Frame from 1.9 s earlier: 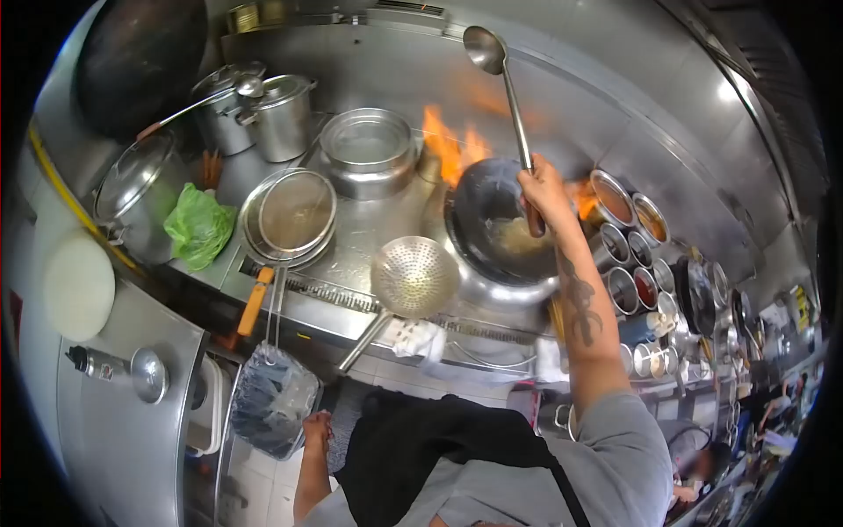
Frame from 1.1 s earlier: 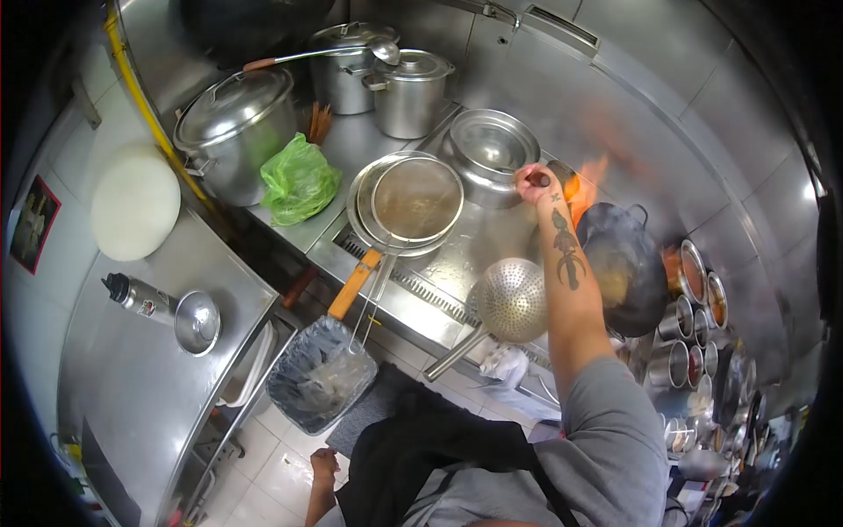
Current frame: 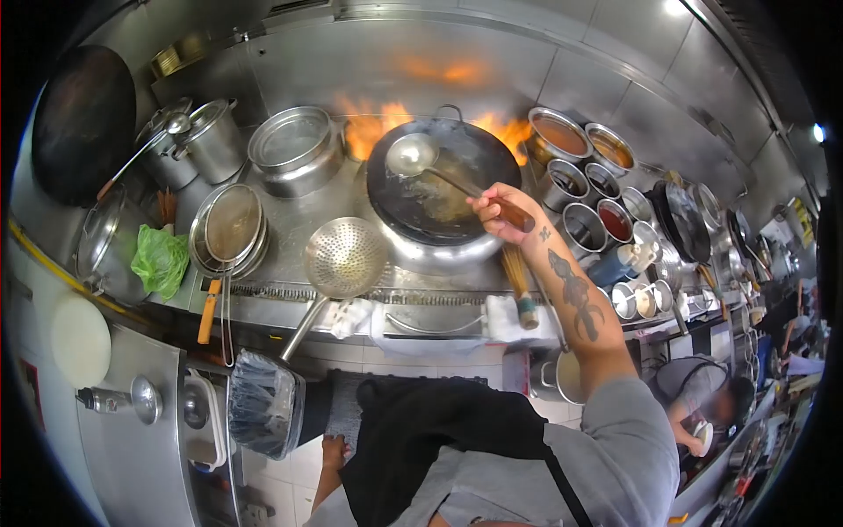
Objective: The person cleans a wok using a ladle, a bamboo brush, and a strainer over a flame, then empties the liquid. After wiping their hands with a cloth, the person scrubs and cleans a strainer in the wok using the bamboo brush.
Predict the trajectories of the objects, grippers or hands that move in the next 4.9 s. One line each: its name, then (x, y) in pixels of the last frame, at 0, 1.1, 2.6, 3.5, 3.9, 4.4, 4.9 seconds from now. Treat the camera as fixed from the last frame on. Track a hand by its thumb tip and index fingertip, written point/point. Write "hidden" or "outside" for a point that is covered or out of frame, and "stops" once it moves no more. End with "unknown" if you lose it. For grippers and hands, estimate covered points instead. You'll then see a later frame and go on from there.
long steel ladle: (452, 182) (552, 171) (541, 271) stops
perforated steel skimmer: (344, 260) (344, 259) (420, 172) (432, 189) stops
bamboo wok brush: (519, 286) (519, 286) (542, 267) (444, 171) (463, 191) (426, 176) (437, 177)
left hand: (342, 435)/(337, 433) (302, 361)/(298, 354) (387, 238)/(384, 229) (412, 229)/(404, 227) (395, 227)/(391, 223) stops
right hand: (488, 194)/(477, 199) (561, 250)/(561, 230) (561, 284)/(552, 289) (469, 186)/(475, 179) (492, 200)/(496, 190) (452, 193)/(456, 185) (466, 191)/(469, 190)

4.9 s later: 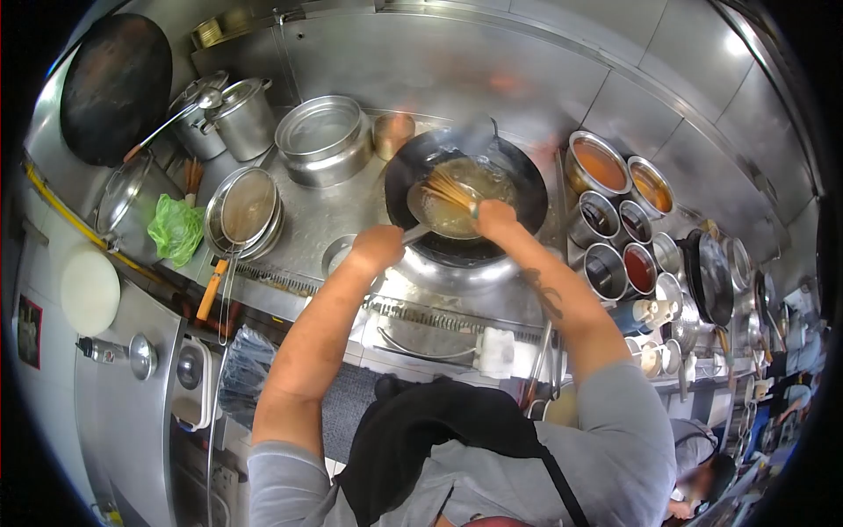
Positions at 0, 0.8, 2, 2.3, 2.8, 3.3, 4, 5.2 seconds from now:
perforated steel skimmer: (443, 209) (417, 166) (333, 247) (346, 259) stops
bamboo wok brush: (456, 195) (474, 183) (441, 209) (429, 168) (423, 210) (453, 234) (491, 171) (495, 200)
white cloth: (346, 320) (346, 320) (346, 320) (346, 320) (354, 316) (340, 350) (334, 432) (324, 434)
left hand: (396, 248)/(396, 245) (366, 206)/(366, 196) (295, 331)/(287, 312) (298, 332)/(292, 314) (352, 332)/(338, 302) (333, 353)/(329, 334) (339, 436)/(329, 428) (330, 437)/(321, 431)
right hand: (481, 217)/(486, 216) (487, 214)/(496, 203) (466, 221)/(473, 211) (440, 195)/(449, 191) (451, 216)/(454, 202) (482, 237)/(496, 228) (508, 185)/(522, 179) (519, 212)/(526, 209)

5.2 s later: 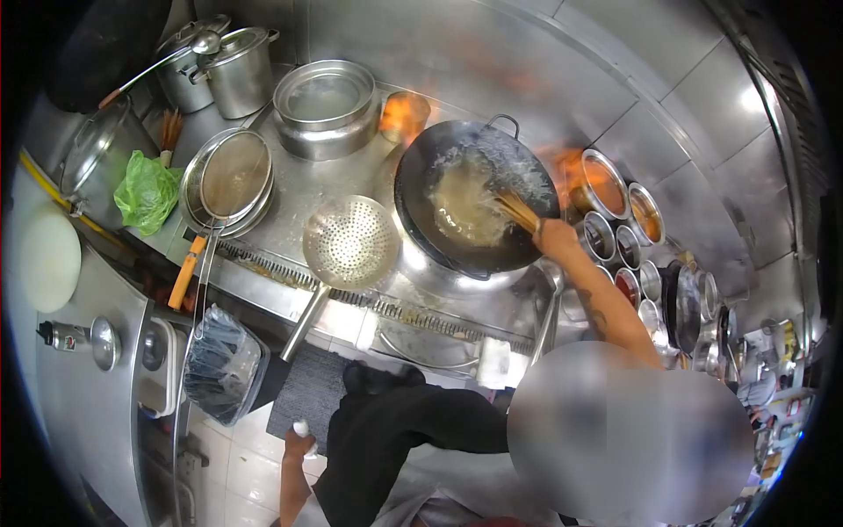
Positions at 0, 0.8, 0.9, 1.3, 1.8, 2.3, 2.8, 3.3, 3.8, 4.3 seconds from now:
bamboo wok brush: (522, 215) (490, 213) (505, 213) (517, 185) (500, 196) (505, 184) (450, 193) (502, 221) (498, 170) (526, 229)
right hand: (540, 229)/(546, 227) (506, 233)/(514, 230) (525, 229)/(532, 225) (530, 205)/(537, 203) (507, 214)/(517, 210) (515, 208)/(520, 207) (463, 220)/(475, 218) (521, 241)/(527, 239) (508, 186)/(516, 187) (540, 252)/(549, 246)

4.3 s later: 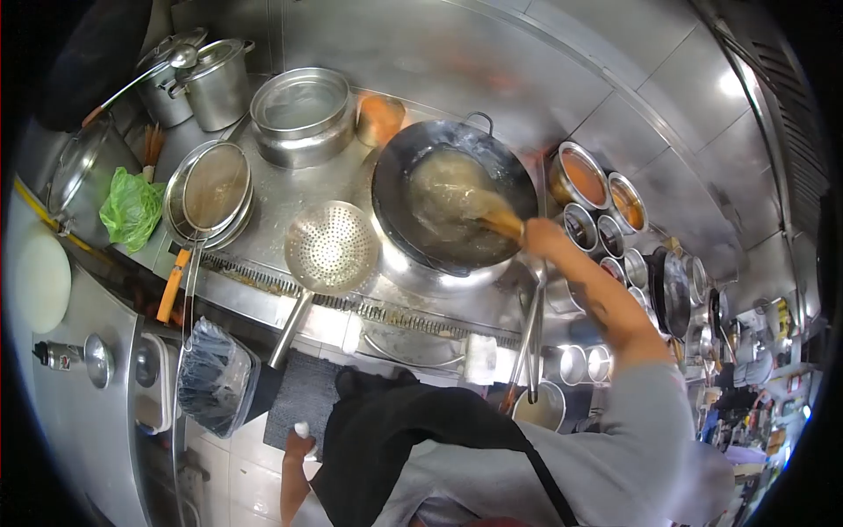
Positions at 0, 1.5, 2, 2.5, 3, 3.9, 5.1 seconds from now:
bamboo wok brush: (503, 224) (578, 202) (514, 339) (528, 334) (575, 311) (469, 237) (596, 226)
black wok: (454, 195) (454, 195) (454, 195) (454, 195) (449, 209) (469, 221) (536, 217)
white cloth: (303, 431) (355, 377) (421, 313) (436, 267) (411, 293) (439, 297) (576, 307)
left hand: (311, 438)/(299, 431) (340, 352)/(366, 358) (404, 281)/(433, 298) (448, 258)/(449, 261) (428, 290)/(429, 283) (457, 302)/(453, 289) (567, 321)/(559, 293)
right hand: (519, 245)/(527, 239) (584, 236)/(590, 233) (525, 350)/(511, 357) (537, 349)/(524, 355) (586, 334)/(569, 333) (491, 289)/(487, 277) (606, 239)/(590, 240)

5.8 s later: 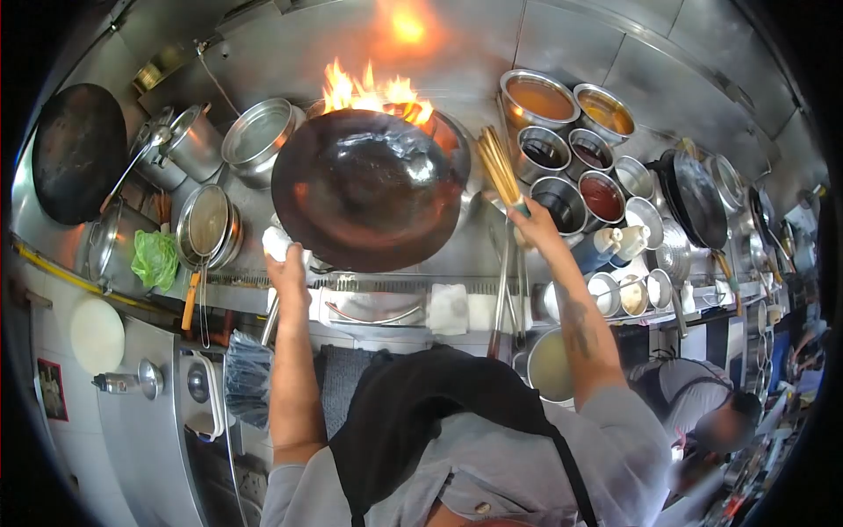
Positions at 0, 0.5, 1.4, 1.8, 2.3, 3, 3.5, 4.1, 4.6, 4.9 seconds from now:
long steel ladle: (506, 261) (506, 261) (484, 149) (268, 130) (248, 158) (268, 129) (375, 160) (396, 152) (393, 156) (393, 161)
bamboo wok brush: (502, 171) (482, 262) (474, 269) stops
black wok: (366, 190) (392, 159) (384, 159) stops
white cloth: (281, 245) (363, 226) (307, 285) (309, 299) (313, 306) stops
fine mesh strainer with wire handle: (208, 221) (208, 221) (208, 221) (208, 221) (208, 221) (208, 221) (206, 221) (213, 220) (194, 133) (255, 154)
left hand: (298, 242)/(290, 236) (367, 217)/(368, 217) (312, 291)/(306, 277) (312, 309)/(302, 292) (223, 347)/(225, 325) (187, 329)/(192, 324) (196, 311)/(193, 306) (221, 309)/(222, 305) (176, 258)/(168, 239) (217, 240)/(214, 221)
right hand: (510, 215)/(513, 205) (481, 287)/(490, 281) (463, 258)/(469, 245) (271, 182)/(270, 179) (241, 168)/(243, 171) (262, 132)/(256, 139) (374, 178)/(373, 184) (395, 204)/(396, 204) (392, 229)/(390, 226) (395, 239)/(394, 231)

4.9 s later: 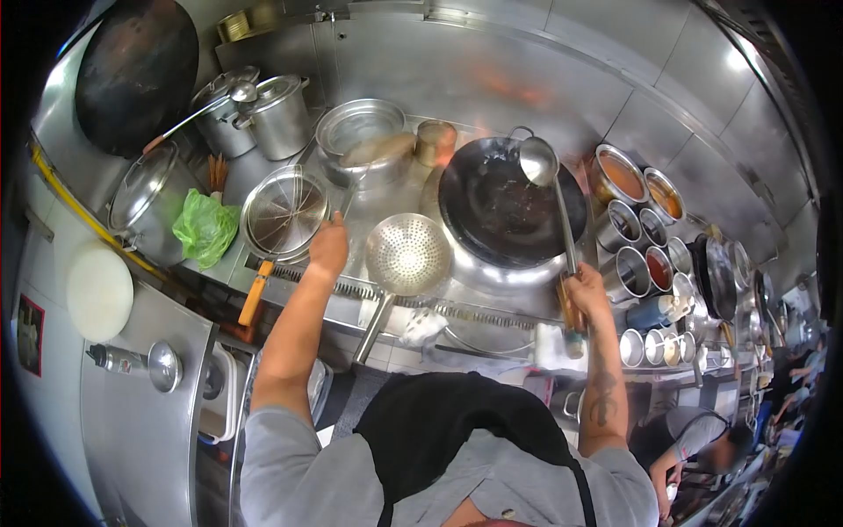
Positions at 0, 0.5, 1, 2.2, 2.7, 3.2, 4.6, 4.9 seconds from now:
long steel ladle: (562, 213) (535, 181) (390, 123) (513, 174) (573, 160) (425, 109) (421, 161) (417, 141)
fine mesh strainer with wire handle: (374, 152) (303, 180) (286, 209) stops
left hand: (334, 234)/(335, 211) (308, 276)/(310, 275) (289, 310)/(297, 303) (409, 364)/(403, 357) (424, 374)/(416, 371) (350, 383)/(350, 386) (156, 335)/(194, 328) (160, 321)/(202, 316)
right hand: (571, 282)/(567, 275) (546, 245)/(548, 239) (398, 151)/(400, 154) (548, 190)/(528, 193) (581, 212)/(581, 210) (437, 149)/(440, 152) (439, 181)/(438, 182) (437, 169)/(437, 172)

